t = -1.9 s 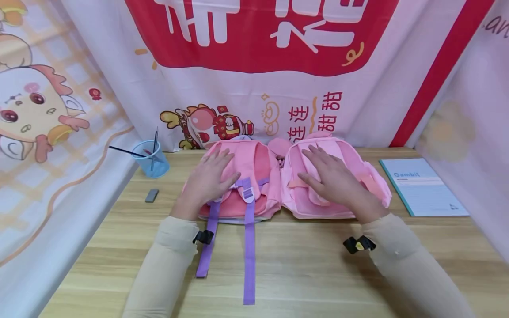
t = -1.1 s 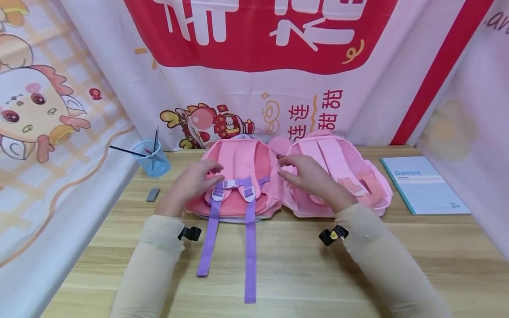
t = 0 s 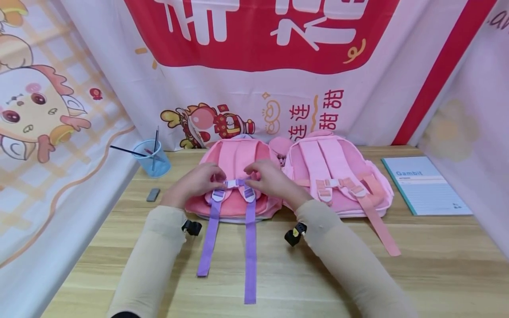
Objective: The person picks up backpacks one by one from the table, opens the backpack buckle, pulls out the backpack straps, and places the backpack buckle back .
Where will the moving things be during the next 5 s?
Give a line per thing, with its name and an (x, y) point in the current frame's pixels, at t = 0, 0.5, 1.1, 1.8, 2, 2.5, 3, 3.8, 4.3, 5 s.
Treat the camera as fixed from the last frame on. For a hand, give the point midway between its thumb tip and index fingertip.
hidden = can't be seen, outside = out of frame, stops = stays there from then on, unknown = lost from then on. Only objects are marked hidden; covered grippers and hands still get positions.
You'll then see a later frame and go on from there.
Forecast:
right hand: (241, 177) (231, 184) (230, 184) (231, 184) (232, 185) (232, 184) (234, 182) (234, 179) (237, 180) (242, 183)

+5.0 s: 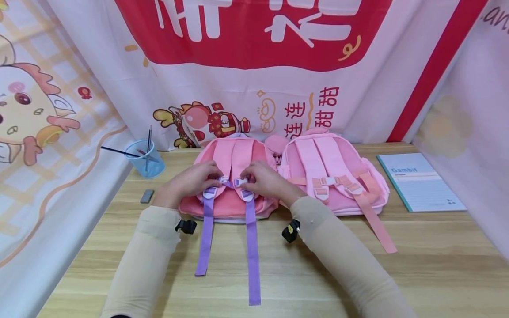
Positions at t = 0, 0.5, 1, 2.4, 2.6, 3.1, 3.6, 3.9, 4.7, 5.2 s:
left hand: (219, 183) (218, 180) (216, 177) (211, 168) (210, 168) (211, 167) stops
right hand: (238, 183) (232, 181) (226, 183) (221, 171) (220, 167) (223, 164) (219, 165) (217, 165) (223, 167) (222, 166)

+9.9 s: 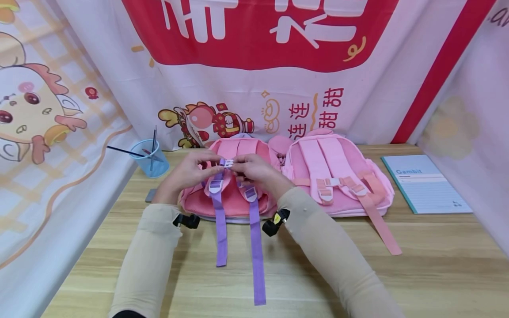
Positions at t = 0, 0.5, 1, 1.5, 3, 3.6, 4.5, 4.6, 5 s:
right hand: (225, 167) (231, 169) (231, 168) (228, 164) (230, 163) (231, 159) (231, 161) (232, 161) (234, 165)

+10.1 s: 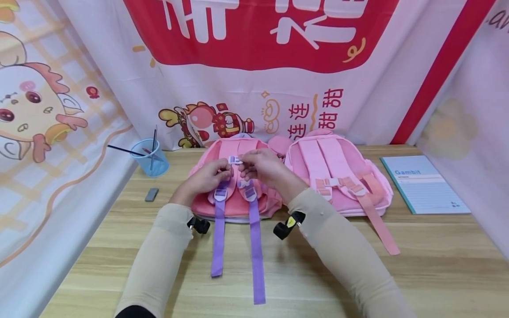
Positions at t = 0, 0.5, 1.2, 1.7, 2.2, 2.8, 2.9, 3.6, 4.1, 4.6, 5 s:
left hand: (227, 174) (225, 159) (226, 156) (227, 158) (227, 159) (231, 162) (232, 163) (233, 165) (232, 166) (234, 166) (233, 172)
right hand: (235, 159) (235, 158) (235, 159) (231, 160) (236, 158) (237, 159) (237, 159) (244, 157) (245, 160) (247, 158) (254, 159)

